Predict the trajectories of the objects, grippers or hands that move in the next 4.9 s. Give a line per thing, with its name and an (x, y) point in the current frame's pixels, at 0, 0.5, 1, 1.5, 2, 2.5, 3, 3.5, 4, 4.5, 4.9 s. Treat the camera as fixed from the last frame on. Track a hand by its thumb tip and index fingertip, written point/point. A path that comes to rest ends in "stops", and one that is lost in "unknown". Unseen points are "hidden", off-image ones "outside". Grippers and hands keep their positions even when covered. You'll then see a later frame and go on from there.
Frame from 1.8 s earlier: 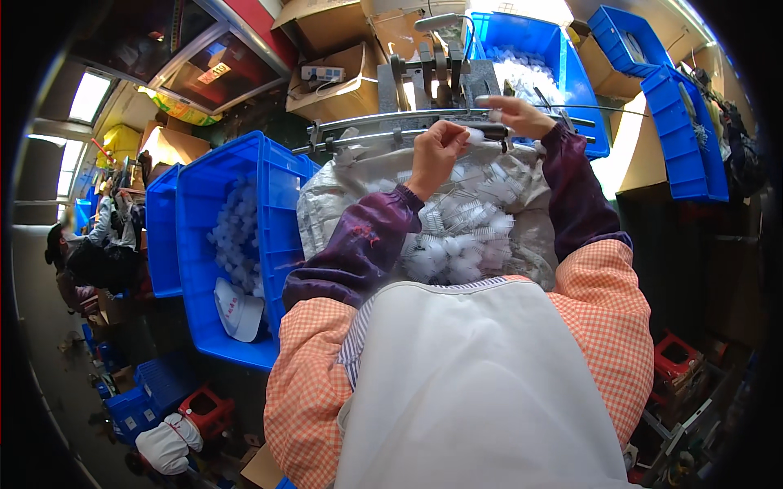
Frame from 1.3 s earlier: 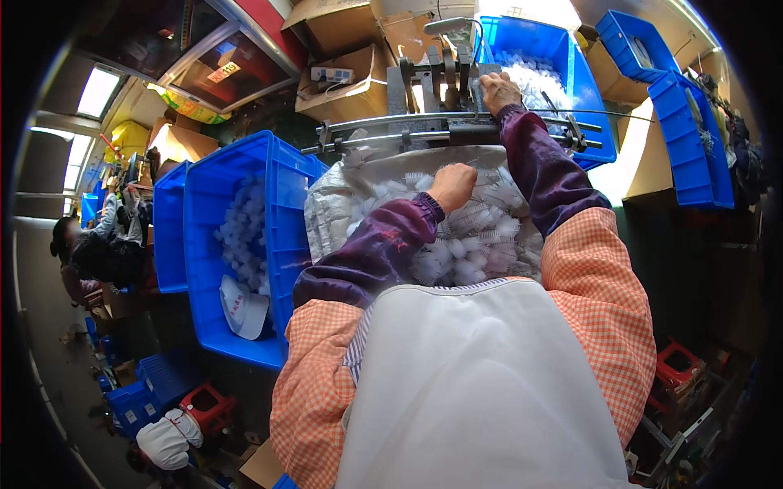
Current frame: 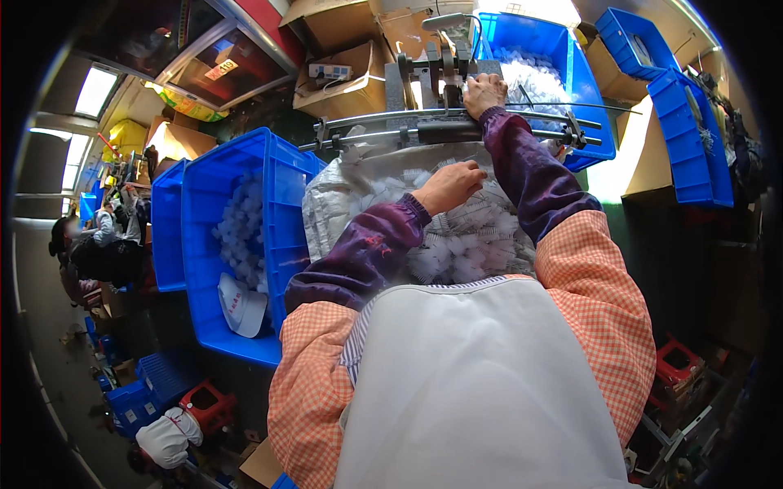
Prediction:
small white bristle brush: hidden (471, 157) (474, 134) (474, 83) (474, 82) (463, 81) (472, 82) (520, 74) hidden hidden hidden
small white bristle brush: hidden hidden hidden hidden hidden hidden hidden (447, 147) (484, 90) (472, 83) (472, 83)
left hand: (480, 187)/(481, 180) (469, 160)/(467, 149) (468, 140)/(465, 132) (449, 169)/(451, 165) (449, 174)/(455, 168) (446, 177)/(446, 169) (426, 166)/(429, 160) (441, 153)/(443, 147) (460, 163)/(446, 152) (461, 179)/(456, 168) (460, 181)/(460, 169)
right hand: (466, 90)/(472, 86) (490, 89)/(492, 85) (499, 101)/(494, 87) (478, 82)/(480, 78) (477, 82)/(480, 79) (472, 91)/(478, 85) (484, 90)/(487, 85) (528, 82)/(535, 62) (484, 96)/(484, 91) (477, 84)/(480, 80) (476, 84)/(478, 80)

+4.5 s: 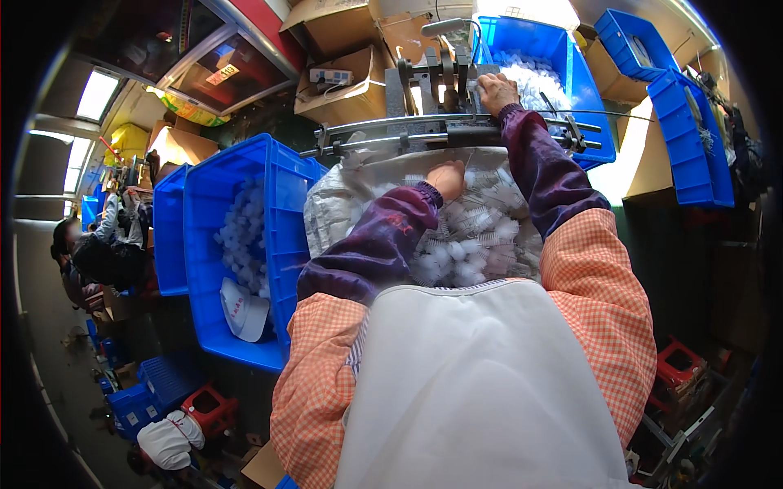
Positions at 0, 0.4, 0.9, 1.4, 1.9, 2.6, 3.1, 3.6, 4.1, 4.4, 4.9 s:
small white bristle brush: (473, 87) (473, 86) (476, 85) (447, 86) (484, 84) hidden hidden hidden hidden hidden hidden
small white bristle brush: hidden hidden hidden hidden (472, 157) (486, 90) (473, 86) (476, 85) (446, 85) (468, 86) (532, 61)
small white bristle brush: hidden hidden hidden hidden hidden hidden hidden hidden hidden (467, 157) (475, 143)
left hand: (463, 182)/(457, 172) (462, 185)/(461, 172) (453, 174)/(461, 168) (457, 172)/(461, 167) (464, 157)/(466, 148) (473, 172)/(464, 161) (464, 181)/(467, 173) (467, 183)/(466, 169) (475, 176)/(478, 159) (470, 164)/(470, 151) (473, 148)/(467, 140)
right hand: (478, 87)/(481, 83) (477, 87)/(479, 84) (488, 92)/(493, 85) (460, 95)/(465, 89) (503, 89)/(501, 85) (488, 92)/(488, 88) (475, 86)/(479, 83) (486, 89)/(490, 82) (459, 93)/(465, 89) (479, 94)/(484, 88) (535, 80)/(538, 68)

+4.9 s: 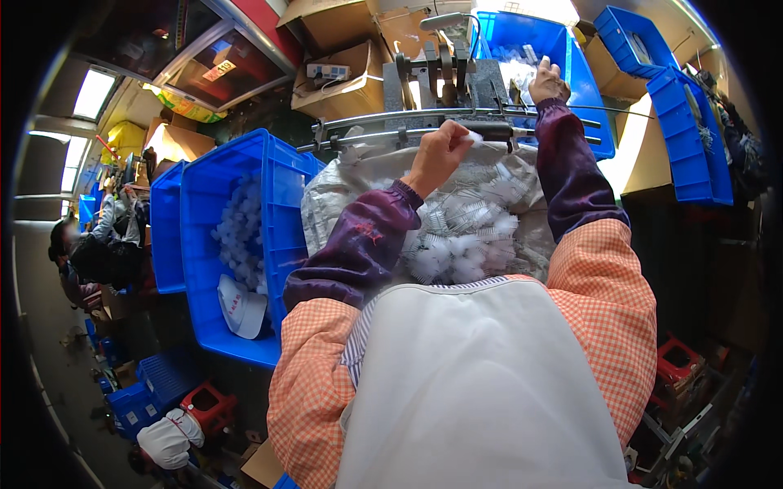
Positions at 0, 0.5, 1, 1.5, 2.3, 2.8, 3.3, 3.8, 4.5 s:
small white bristle brush: (473, 138) (479, 82) (471, 80) (473, 80) (480, 80) hidden hidden hidden hidden
small white bristle brush: hidden hidden hidden hidden (453, 162) (479, 124) (474, 81) (475, 79) (452, 80)
left hand: (471, 143)/(465, 135) (446, 181)/(433, 169) (440, 194)/(431, 190) (459, 178)/(464, 175) (456, 164)/(462, 160) (472, 136)/(473, 120) (445, 172)/(447, 170) (441, 173)/(444, 170) (449, 168)/(453, 163)
right hand: (533, 75)/(537, 63) (481, 85)/(482, 80) (476, 81)/(477, 77) (483, 91)/(491, 83) (494, 86)/(494, 80) (490, 124)/(476, 103) (479, 83)/(481, 77) (481, 81)/(485, 75) (464, 88)/(468, 83)

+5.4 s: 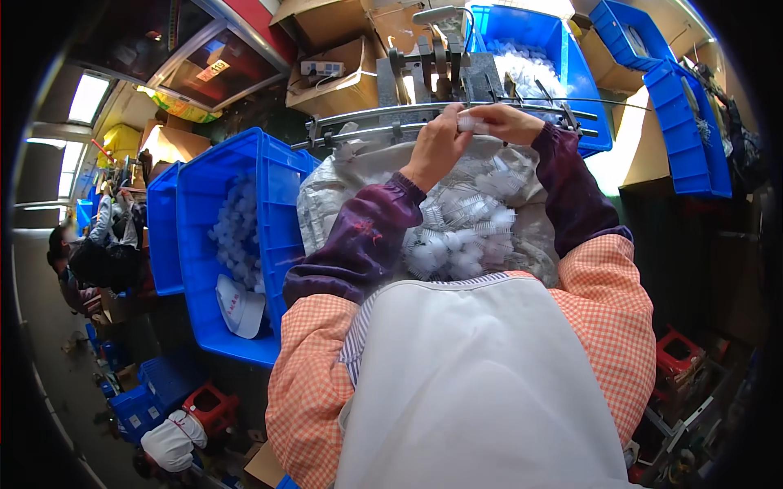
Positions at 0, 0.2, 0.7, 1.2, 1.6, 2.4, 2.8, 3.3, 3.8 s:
small white bristle brush: (469, 123) (478, 76) (468, 74) (466, 74) (470, 74) (470, 72) (494, 75) hidden hidden
small white bristle brush: hidden hidden hidden hidden hidden (452, 148) (466, 137) (481, 120) (467, 74)
left hand: (466, 130)/(465, 117) (442, 172)/(439, 164) (436, 183)/(432, 180) (442, 173)/(438, 166) (439, 166)/(438, 165) (442, 144)/(449, 135) (457, 134)/(462, 127) (476, 125)/(473, 110) (490, 195)/(500, 195)
right hand: (474, 126)/(463, 120) (480, 78)/(479, 75) (478, 78)/(474, 72) (469, 75)/(470, 70) (482, 82)/(487, 75) (483, 80)/(485, 75) (504, 77)/(505, 70) (486, 120)/(473, 107) (472, 73)/(472, 71)

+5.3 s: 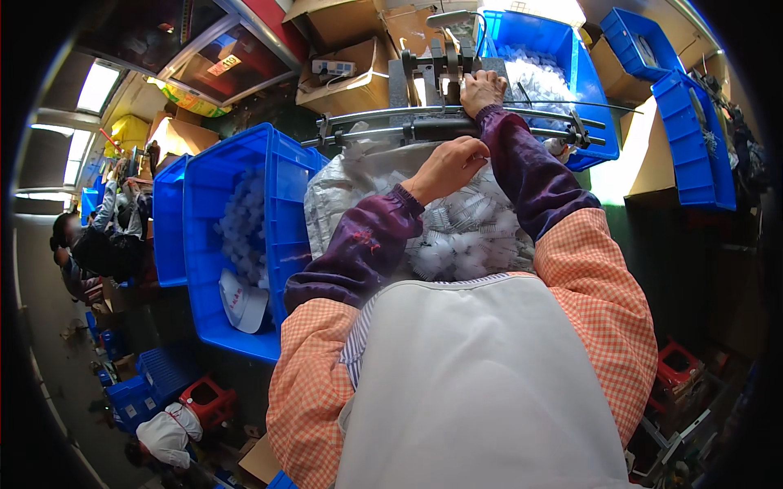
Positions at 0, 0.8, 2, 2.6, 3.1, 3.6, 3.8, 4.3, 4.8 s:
small white bristle brush: (455, 78) (518, 70) hidden hidden hidden hidden hidden hidden hidden
small white bristle brush: hidden (486, 137) (478, 79) (482, 80) (450, 78) (488, 78) (527, 71) hidden hidden
small white bristle brush: hidden hidden hidden hidden hidden (491, 148) (501, 145) (495, 87) (477, 79)
left hand: (484, 161)/(486, 154) (479, 138)/(478, 134) (497, 198)/(504, 194) (493, 174)/(494, 171) (493, 176)/(497, 174) (491, 146)/(492, 142) (490, 142)/(491, 139) (500, 168)/(489, 151) (496, 203)/(488, 200)
right hand: (465, 87)/(470, 81) (526, 73)/(528, 64) (483, 80)/(483, 76) (492, 87)/(499, 79) (463, 86)/(469, 82) (507, 84)/(505, 78) (533, 75)/(534, 67) (494, 90)/(493, 85) (481, 80)/(481, 75)

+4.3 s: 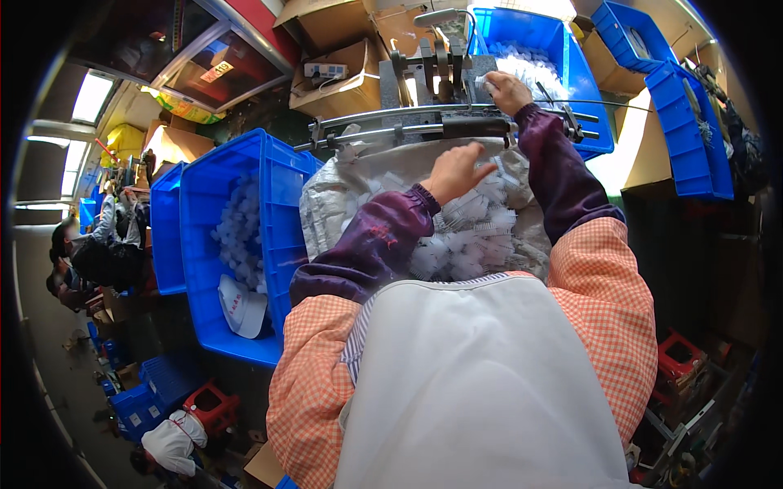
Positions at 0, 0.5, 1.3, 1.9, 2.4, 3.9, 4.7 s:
small white bristle brush: (486, 84) (468, 77) (444, 76) (487, 77) hidden hidden hidden
small white bristle brush: hidden hidden hidden (471, 157) (480, 115) (473, 76) (444, 77)
left hand: (492, 165)/(481, 148) (490, 200)/(483, 197) (478, 185)/(486, 185) (467, 152)/(473, 149) (477, 128)/(475, 115) (477, 167)/(487, 150) (470, 158)/(474, 142)
right hand: (484, 88)/(483, 82) (471, 77)/(471, 73) (455, 85)/(461, 81) (504, 75)/(505, 71) (490, 117)/(481, 111) (481, 86)/(487, 76) (456, 85)/(460, 81)

